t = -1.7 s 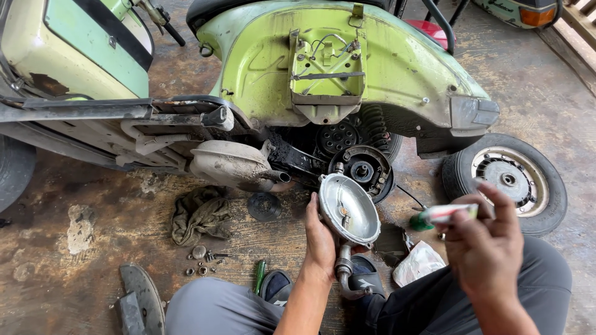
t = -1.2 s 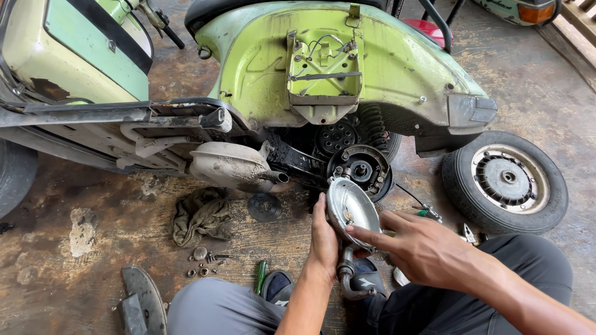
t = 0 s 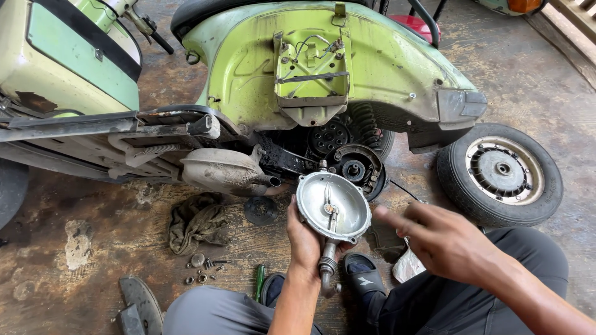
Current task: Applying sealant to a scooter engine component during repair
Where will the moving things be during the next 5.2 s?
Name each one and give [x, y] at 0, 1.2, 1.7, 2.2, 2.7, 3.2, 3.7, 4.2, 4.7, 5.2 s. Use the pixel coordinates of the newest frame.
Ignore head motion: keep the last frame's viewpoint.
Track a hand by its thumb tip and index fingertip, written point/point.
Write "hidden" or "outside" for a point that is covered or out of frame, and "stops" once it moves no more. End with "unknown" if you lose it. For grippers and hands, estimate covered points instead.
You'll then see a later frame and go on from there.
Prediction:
round silver clutch cover with lever: [332, 207] [322, 207] [320, 208] [321, 208] [324, 205] [324, 207] stops
small red and white sealant tube: hidden [370, 236] [370, 240] [376, 232] [381, 229] [386, 225] [387, 222] [390, 219] [411, 204] [384, 255]
left hand: [293, 198]/[332, 185] [282, 206]/[304, 183] [280, 206]/[305, 184] [280, 207]/[301, 184] [282, 205]/[303, 182] [284, 204]/[312, 187] [284, 204]/[311, 186] [283, 209]/[303, 189] [280, 213]/[301, 196] [287, 205]/[320, 188]
right hand: [411, 238]/[381, 209] [375, 244]/[383, 206] [374, 246]/[381, 213] [381, 241]/[391, 208] [386, 237]/[396, 206] [390, 233]/[402, 203] [392, 231]/[403, 200] [395, 227]/[407, 195] [417, 213]/[435, 183] [390, 254]/[375, 218]

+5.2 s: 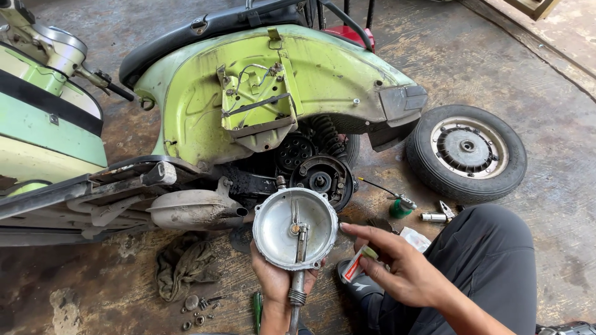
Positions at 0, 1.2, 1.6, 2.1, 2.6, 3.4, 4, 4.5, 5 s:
round silver clutch cover with lever: [295, 229] [289, 227] [294, 226] [295, 226] [295, 226] [306, 228] [311, 229] [302, 231] [296, 241]
small red and white sealant tube: [358, 264] [335, 281] hidden hidden hidden hidden hidden [383, 251] [372, 255]
left hand: [260, 232]/[291, 207] [252, 235]/[274, 209] [255, 240]/[264, 215] [255, 239]/[263, 213] [255, 240]/[264, 214] [264, 235]/[284, 207] [270, 237]/[290, 207] [262, 241]/[281, 216] [256, 249]/[275, 226]
right hand: [364, 262]/[343, 229] [347, 294]/[320, 249] [347, 291]/[318, 254] [349, 289]/[318, 259] [359, 282]/[327, 256] [347, 283]/[303, 262] [353, 265]/[302, 239] [389, 254]/[369, 209] [380, 255]/[346, 217]

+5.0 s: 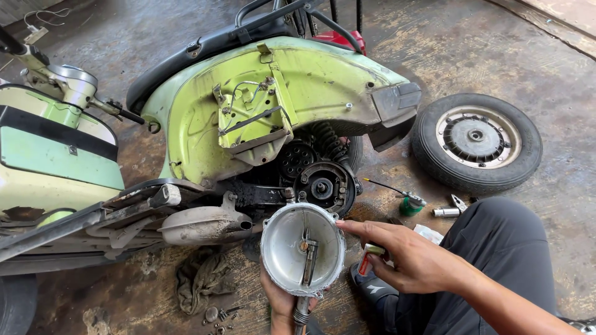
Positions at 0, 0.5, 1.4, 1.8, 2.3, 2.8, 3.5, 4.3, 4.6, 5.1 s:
round silver clutch cover with lever: [302, 248] [301, 248] [319, 262] [315, 268] [317, 269] [319, 267] [321, 265] [317, 259] stops
small red and white sealant tube: [368, 260] [370, 261] [386, 267] [381, 227] [369, 220] [365, 216] [389, 208] [351, 259] [346, 256] [363, 234]
left hand: [263, 259]/[281, 234] [261, 257]/[279, 234] [271, 259]/[297, 238] [290, 275]/[279, 256] [305, 282]/[280, 259] [272, 269]/[285, 247] [273, 267]/[290, 245] [281, 282]/[281, 263] [282, 281]/[287, 261] [278, 273]/[303, 246]
right hand: [377, 259]/[340, 224] [376, 260]/[341, 231] [398, 267]/[352, 220] [386, 228]/[374, 184] [375, 220]/[366, 184] [373, 220]/[364, 183] [393, 213]/[389, 174] [360, 262]/[333, 220] [354, 262]/[327, 214] [370, 237]/[353, 187]

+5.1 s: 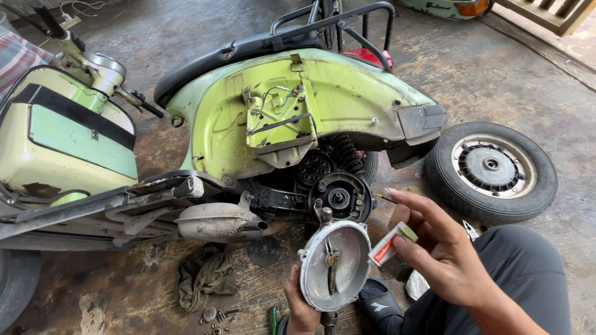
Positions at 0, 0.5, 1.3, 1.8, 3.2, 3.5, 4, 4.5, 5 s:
round silver clutch cover with lever: [335, 265] [342, 264] [334, 249] [327, 249] [317, 246] stops
small red and white sealant tube: [390, 245] [360, 277] [378, 283] [388, 287] hidden [381, 283] [370, 264] [368, 267] [377, 259]
left hand: [291, 277]/[318, 252] [306, 268]/[336, 246] [295, 249]/[321, 224] [286, 254]/[308, 231] [278, 256]/[294, 234] stops
right hand: [396, 249]/[384, 198] [367, 283]/[333, 239] [383, 290]/[338, 266] [395, 287]/[360, 263] [379, 305]/[344, 278] [387, 288]/[377, 251] [378, 272]/[382, 236] [374, 274]/[379, 244] [381, 264]/[387, 246]

